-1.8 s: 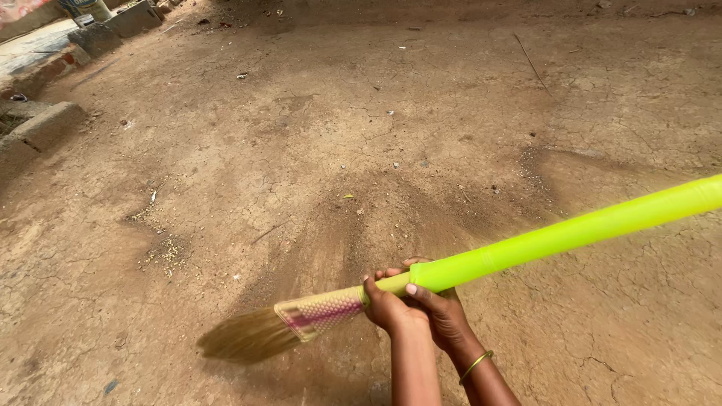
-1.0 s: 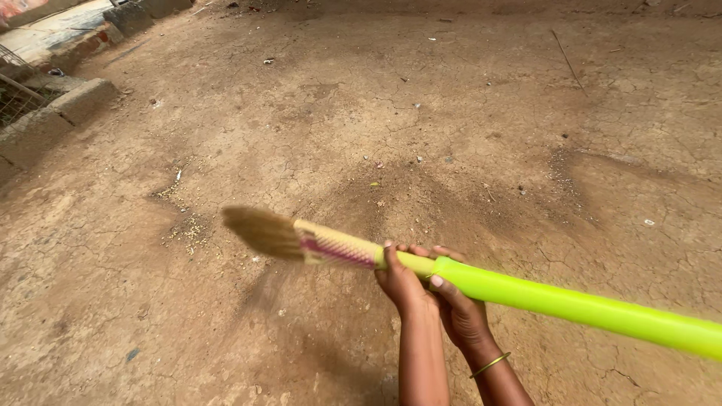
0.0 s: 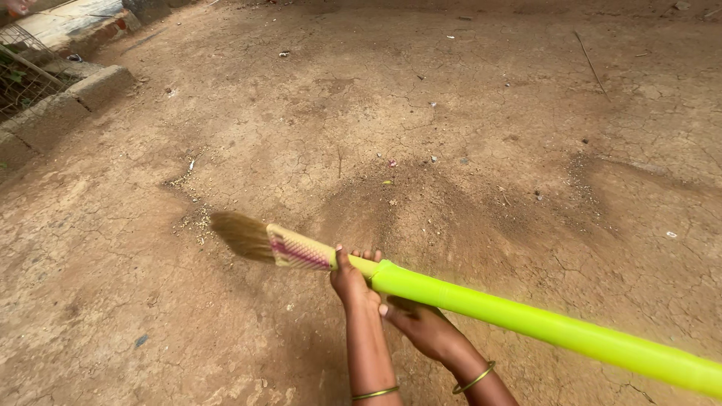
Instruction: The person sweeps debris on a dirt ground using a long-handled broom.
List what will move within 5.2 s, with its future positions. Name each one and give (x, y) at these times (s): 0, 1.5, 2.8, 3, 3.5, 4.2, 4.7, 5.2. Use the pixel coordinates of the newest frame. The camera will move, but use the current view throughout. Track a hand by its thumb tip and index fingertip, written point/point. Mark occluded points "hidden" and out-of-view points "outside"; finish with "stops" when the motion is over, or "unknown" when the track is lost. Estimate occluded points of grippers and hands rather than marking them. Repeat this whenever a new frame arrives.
grass broom with long neon green handle: (406, 284) (405, 283) (358, 307) (355, 317) (378, 295) (345, 310) (319, 304) (328, 284)
left hand: (341, 249)/(353, 254) (370, 256)/(375, 255) (335, 283)/(302, 289) (333, 291)/(306, 297) (361, 262)/(332, 257) (333, 281)/(309, 280) (303, 274)/(275, 273) (318, 262)/(294, 262)
right hand: (379, 309)/(385, 296) (407, 309)/(410, 273) (362, 322)/(352, 293) (360, 329)/(346, 305) (377, 315)/(372, 281) (348, 327)/(340, 296) (330, 326)/(318, 292) (338, 308)/(328, 281)

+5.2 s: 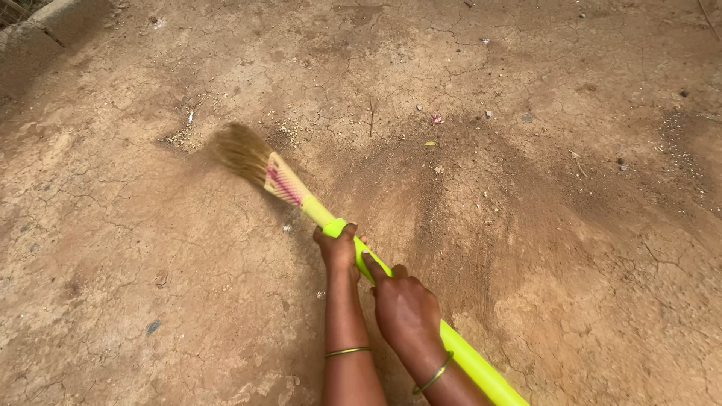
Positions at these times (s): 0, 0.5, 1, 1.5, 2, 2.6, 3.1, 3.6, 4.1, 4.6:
grass broom with long neon green handle: (363, 257) (324, 267) (395, 239) (381, 254) (458, 234) (490, 276) (536, 291) (559, 285) (462, 283) (505, 284)
left hand: (351, 228)/(321, 225) (310, 237)/(281, 238) (382, 203)/(353, 197) (365, 217)/(336, 215) (441, 193)/(405, 184) (462, 237)/(423, 230) (496, 247)/(443, 244) (539, 241)/(495, 224) (436, 241)/(395, 237) (480, 234)/(432, 223)
right hand: (380, 291)/(367, 258) (352, 307)/(336, 270) (423, 294)/(412, 256) (419, 305)/(405, 266) (486, 296)/(483, 249) (509, 315)/(505, 269) (548, 327)/(539, 274) (572, 322)/(578, 274) (476, 308)/(471, 264) (514, 315)/(512, 269)

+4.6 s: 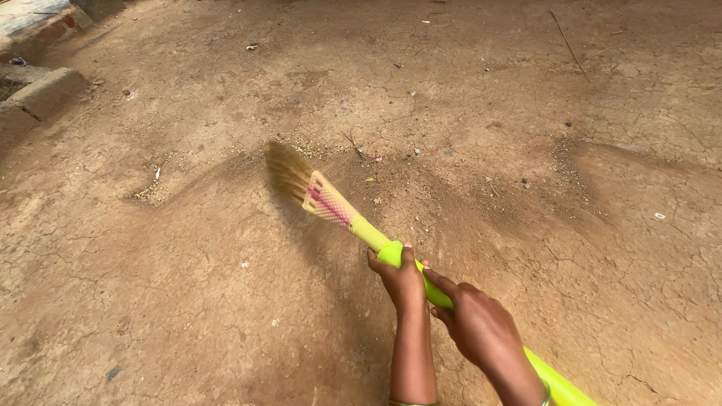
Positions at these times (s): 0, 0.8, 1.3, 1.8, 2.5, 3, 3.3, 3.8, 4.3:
grass broom with long neon green handle: (430, 289) (492, 259) (491, 258) (422, 65) (371, 126) (307, 21) (262, 47) (284, 111) (222, 111)
left hand: (406, 250)/(368, 248) (438, 254)/(403, 222) (429, 262)/(420, 239) (436, 137)/(401, 123) (376, 174)/(360, 146) (304, 49)/(250, 8) (277, 78)/(235, 52) (294, 136)/(268, 110) (260, 129)/(244, 118)
right hand: (435, 311)/(430, 274) (533, 309)/(523, 268) (575, 252)/(573, 213) (436, 245)/(457, 190) (371, 249)/(379, 217) (347, 125)/(352, 98) (342, 204)/(346, 174) (349, 184)/(357, 177) (351, 198)/(352, 186)

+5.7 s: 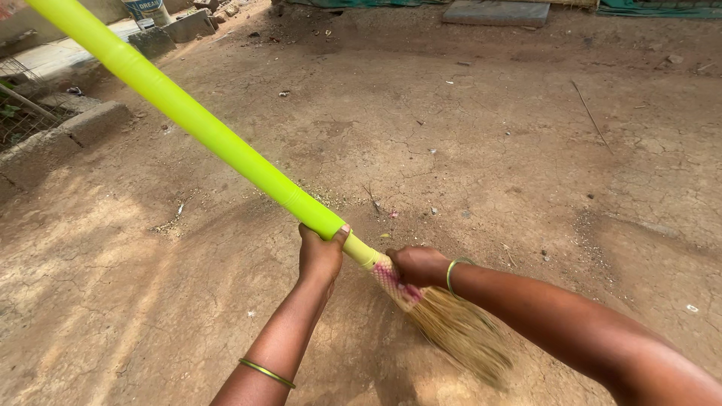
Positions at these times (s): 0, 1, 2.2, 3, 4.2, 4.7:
grass broom with long neon green handle: (309, 211) (279, 144) (274, 129) (292, 107) (306, 159) (289, 109)
left hand: (344, 226)/(318, 216) (302, 166)/(259, 148) (315, 132)/(287, 136) (346, 97)/(324, 102) (345, 148)/(325, 149) (342, 99)/(306, 87)
right hand: (397, 275)/(397, 269) (318, 301)/(321, 286) (300, 280)/(303, 258) (320, 207)/(325, 197) (369, 213)/(370, 200) (319, 230)/(322, 225)

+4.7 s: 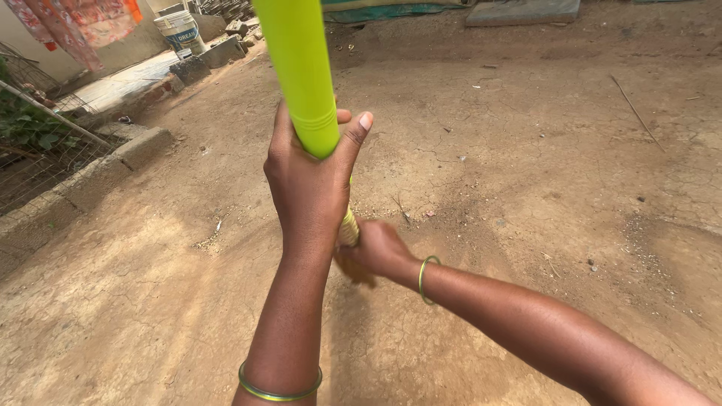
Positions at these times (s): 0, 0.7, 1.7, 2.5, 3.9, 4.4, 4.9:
grass broom with long neon green handle: (318, 133) (342, 157) (355, 132) (346, 159) (403, 121) (509, 115) (694, 143)
left hand: (368, 125)/(333, 116) (374, 153)/(342, 145) (380, 134)/(343, 114) (371, 154)/(349, 141) (388, 82)/(366, 82) (494, 79)/(485, 86) outside/(696, 98)
right hand: (350, 248)/(353, 242) (421, 213)/(427, 196) (427, 211)/(431, 197) (426, 207)/(436, 198) (490, 168)/(494, 164) (618, 183)/(638, 149) outside

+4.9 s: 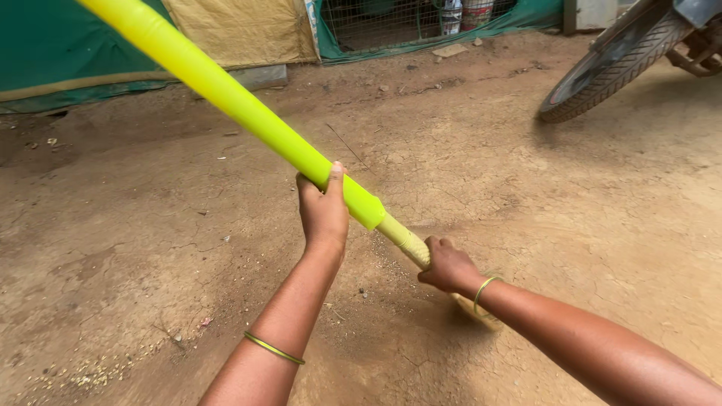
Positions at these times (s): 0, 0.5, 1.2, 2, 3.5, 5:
grass broom with long neon green handle: (350, 194) (315, 168) (195, 237) (123, 225) (130, 205) (179, 261)
left hand: (335, 166)/(326, 169) (301, 164)/(283, 159) (109, 179)/(142, 189) outside/(4, 175) (80, 206)/(70, 204) (96, 241)/(113, 244)
right hand: (421, 278)/(430, 246) (311, 268)/(325, 242) (280, 354)/(303, 306) (249, 318)/(265, 267) (235, 294)/(243, 250) (309, 292)/(310, 250)

